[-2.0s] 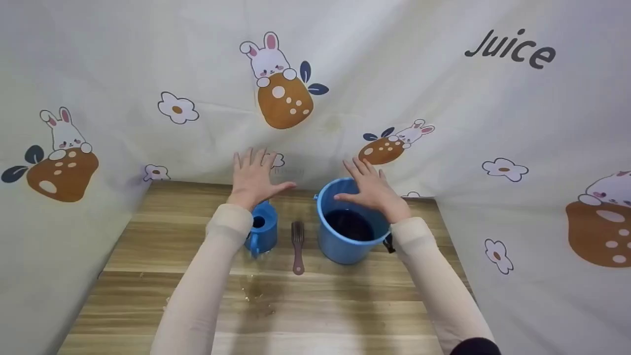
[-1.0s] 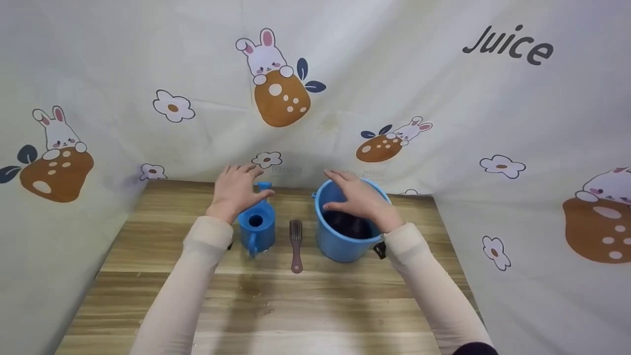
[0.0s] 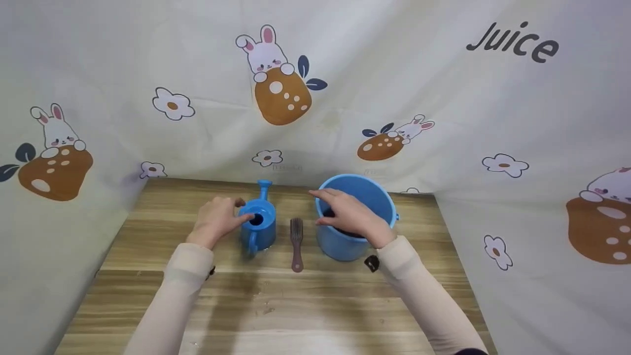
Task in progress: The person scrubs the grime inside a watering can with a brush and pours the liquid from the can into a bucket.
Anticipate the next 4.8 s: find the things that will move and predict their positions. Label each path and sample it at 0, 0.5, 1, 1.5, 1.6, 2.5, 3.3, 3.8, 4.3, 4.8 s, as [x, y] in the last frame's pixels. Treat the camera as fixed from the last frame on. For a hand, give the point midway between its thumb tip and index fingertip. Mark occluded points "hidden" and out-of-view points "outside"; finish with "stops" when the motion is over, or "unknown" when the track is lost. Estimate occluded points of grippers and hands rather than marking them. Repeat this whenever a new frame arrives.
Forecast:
left hand: [245, 213] [243, 230] [246, 240] [251, 247] stops
right hand: [307, 210] [302, 221] [298, 230] [295, 240] [295, 242] [294, 255] [297, 264] [291, 266] stops

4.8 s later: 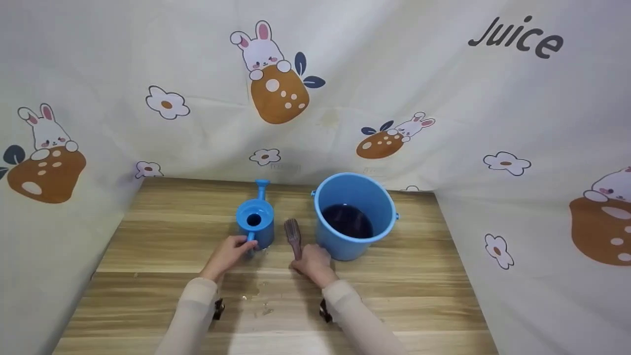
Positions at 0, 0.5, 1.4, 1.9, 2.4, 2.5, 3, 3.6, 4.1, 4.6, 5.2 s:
brown scrub brush: [295, 243] [289, 242] [295, 235] [290, 226] [276, 222] [276, 223] [272, 222] [271, 217] [269, 211] stops
right hand: [293, 269] [295, 267] [297, 254] [294, 247] [286, 240] [285, 239] [284, 233] [281, 217] [270, 205] [271, 197] [270, 194]

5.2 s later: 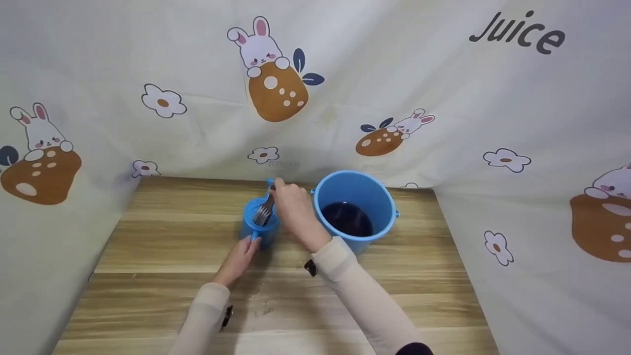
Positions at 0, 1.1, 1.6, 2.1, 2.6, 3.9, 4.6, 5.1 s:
brown scrub brush: [268, 206] [269, 209] [269, 210] [270, 211] [272, 218] stops
right hand: [269, 193] [269, 199] [268, 201] [268, 202] [268, 214] [268, 213] [268, 214] [265, 219]

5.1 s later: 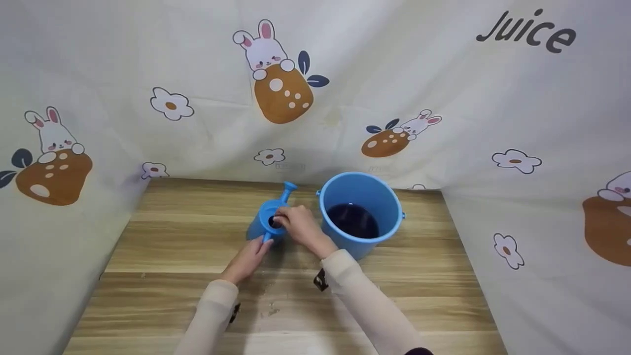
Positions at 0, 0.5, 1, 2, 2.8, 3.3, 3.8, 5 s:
right hand: [270, 220] [271, 221] [274, 218] [278, 217] [276, 224] [279, 220] [284, 217] [277, 223]

